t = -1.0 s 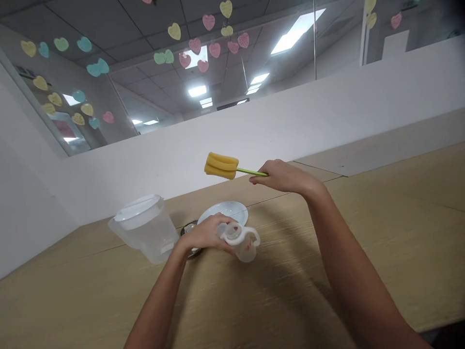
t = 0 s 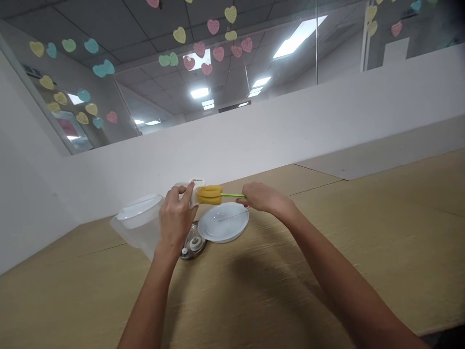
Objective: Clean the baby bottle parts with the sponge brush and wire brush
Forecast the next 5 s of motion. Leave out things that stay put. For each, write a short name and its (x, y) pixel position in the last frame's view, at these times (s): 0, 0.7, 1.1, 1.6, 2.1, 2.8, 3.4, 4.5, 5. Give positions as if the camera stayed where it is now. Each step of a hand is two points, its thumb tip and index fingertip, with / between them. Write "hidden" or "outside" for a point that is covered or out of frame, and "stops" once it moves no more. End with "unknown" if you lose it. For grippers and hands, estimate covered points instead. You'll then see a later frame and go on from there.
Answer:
yellow sponge brush with green handle: (222, 195) (219, 199) (215, 198) (196, 194) (196, 193) (200, 197) (205, 194) hidden (251, 152)
clear baby bottle with white handles: (187, 193) (199, 196) (202, 197) (180, 193) (182, 194) (186, 200) (189, 200) (188, 199) (207, 203)
left hand: (192, 199)/(194, 183) (203, 202)/(205, 188) (203, 205)/(206, 188) (184, 198)/(181, 183) (186, 200)/(183, 182) (190, 204)/(188, 191) (192, 206)/(189, 190) (186, 202)/(189, 191) (205, 209)/(216, 201)
right hand: (240, 202)/(246, 206) (239, 201)/(235, 205) (228, 207)/(231, 206) (221, 190)/(235, 206) (217, 191)/(231, 202) (224, 193)/(235, 199) (235, 188)/(250, 197) unknown

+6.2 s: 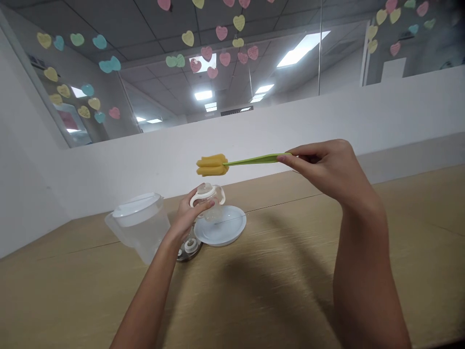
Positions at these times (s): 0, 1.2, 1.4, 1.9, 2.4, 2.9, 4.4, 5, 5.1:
yellow sponge brush with green handle: (232, 164) (231, 191) (227, 189) (222, 191) (209, 197) (209, 195) (283, 144) (314, 145) (314, 147)
clear baby bottle with white handles: (209, 202) (198, 202) (195, 202) (196, 203) (195, 201) (196, 203) (181, 202) (196, 201) (197, 203)
left hand: (215, 201)/(207, 185) (201, 208)/(207, 189) (197, 208)/(204, 189) (198, 208)/(206, 190) (199, 208)/(204, 189) (200, 209)/(204, 191) (183, 207)/(192, 191) (206, 211)/(216, 208) (204, 212)/(216, 210)
right hand: (281, 156)/(287, 172) (271, 178)/(293, 194) (262, 177)/(278, 193) (250, 172)/(257, 185) (228, 189)/(236, 200) (229, 186)/(224, 192) (348, 136)/(354, 128) (380, 147)/(390, 137) (379, 147)/(389, 137)

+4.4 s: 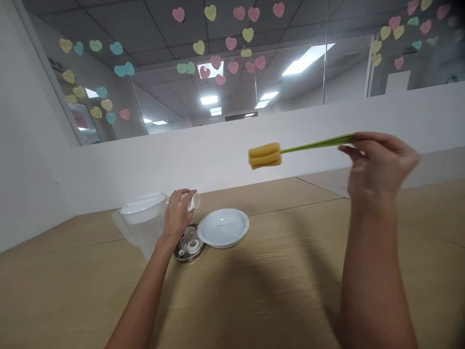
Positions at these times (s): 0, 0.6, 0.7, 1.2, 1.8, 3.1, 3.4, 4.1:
yellow sponge brush with green handle: (288, 150) (318, 152) (317, 154) (316, 160) (315, 163) (273, 239) stops
clear baby bottle with white handles: (187, 202) (201, 202) (201, 204) (203, 205) (228, 219) (245, 252) stops
left hand: (189, 207)/(198, 192) (211, 211)/(220, 209) (208, 212)/(220, 211) (211, 211)/(206, 190) (230, 220)/(228, 196) (252, 262)/(251, 226) (243, 234)/(234, 202) (189, 234)/(191, 233)
right hand: (350, 146)/(356, 139) (381, 157)/(390, 149) (380, 157)/(389, 149) (379, 158)/(386, 151) (377, 157)/(384, 151) (263, 214)/(267, 214) (264, 215)/(267, 213) (248, 219)/(248, 219)

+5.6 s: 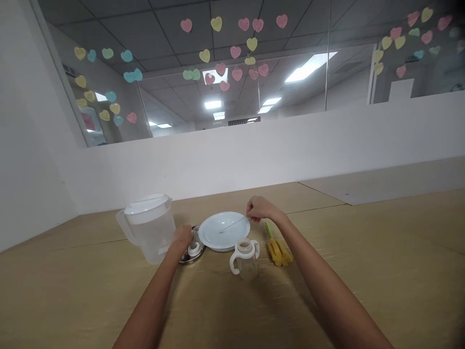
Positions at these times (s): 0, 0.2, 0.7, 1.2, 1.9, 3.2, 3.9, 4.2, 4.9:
thin wire brush: (233, 224) (235, 217) (247, 196) (239, 188) (240, 187) (234, 190) (232, 190) (233, 189) (230, 192)
bottle straw with round cap and white weight: (185, 248) (184, 248) (182, 240) (222, 214) stops
left hand: (191, 236)/(191, 237) (187, 236)/(189, 235) (184, 228)/(187, 227) (220, 212)/(217, 215) (223, 210)/(219, 211) (219, 207)/(202, 214) (221, 207)/(205, 214) (224, 207)/(206, 215) (225, 208)/(207, 216)
right hand: (253, 217)/(250, 218) (253, 211)/(251, 211) (255, 182)/(253, 181) (256, 171)/(252, 168) (260, 170)/(250, 168) (249, 177)/(244, 175) (244, 177)/(238, 172) (248, 175)/(241, 169) (239, 178)/(234, 174)

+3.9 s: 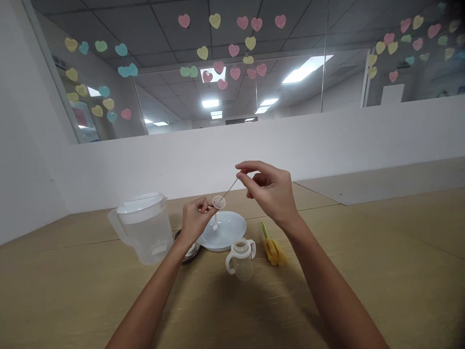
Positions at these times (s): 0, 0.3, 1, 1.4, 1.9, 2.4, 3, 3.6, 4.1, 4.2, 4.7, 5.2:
thin wire brush: (228, 190) (230, 189) (226, 192) (223, 196) (221, 198) (218, 199) (222, 198) (232, 191) (238, 187) (240, 185) (248, 180) (283, 163)
bottle straw with round cap and white weight: (217, 210) (218, 211) (217, 210) (216, 211) (215, 210) (215, 210) (219, 210) (220, 209) (221, 205) (221, 206) (222, 204) (206, 203)
left hand: (217, 207)/(201, 214) (220, 207)/(201, 215) (221, 208)/(203, 216) (221, 210)/(204, 217) (220, 209)/(202, 216) (221, 206)/(205, 212) (223, 202)/(226, 202) (225, 205)/(228, 206) (225, 206)/(229, 205) (224, 205)/(229, 205) (224, 203)/(229, 206) (210, 203)/(212, 202)
right hand: (241, 177)/(235, 171) (245, 174)/(238, 168) (236, 177)/(230, 173) (231, 182)/(226, 178) (226, 187)/(220, 184) (220, 195)/(215, 191) (224, 192)/(219, 184) (239, 181)/(237, 166) (250, 174)/(250, 156) (251, 173)/(252, 154) (267, 163)/(273, 144) (320, 144)/(329, 134)

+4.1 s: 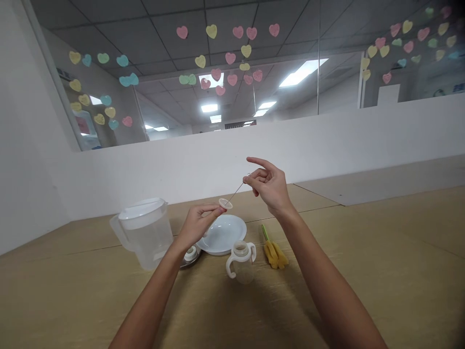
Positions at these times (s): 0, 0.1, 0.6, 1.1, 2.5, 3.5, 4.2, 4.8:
thin wire brush: (236, 191) (238, 190) (245, 185) (279, 167) (220, 200) (218, 203) (230, 192) (268, 166)
bottle straw with round cap and white weight: (220, 209) (221, 210) (221, 208) (205, 207) (214, 214) (213, 213) (216, 207) (210, 210)
left hand: (224, 210)/(228, 209) (223, 209)/(228, 209) (223, 207)/(228, 210) (209, 207)/(212, 206) (215, 214)/(219, 210) (218, 209)/(220, 205) (219, 208)/(222, 205) (211, 209)/(211, 203)
right hand: (247, 179)/(247, 161) (248, 178)/(249, 159) (263, 168)/(269, 149) (313, 148)/(322, 138) (230, 188)/(232, 181) (221, 196)/(221, 192) (239, 180)/(240, 178) (309, 143)/(315, 140)

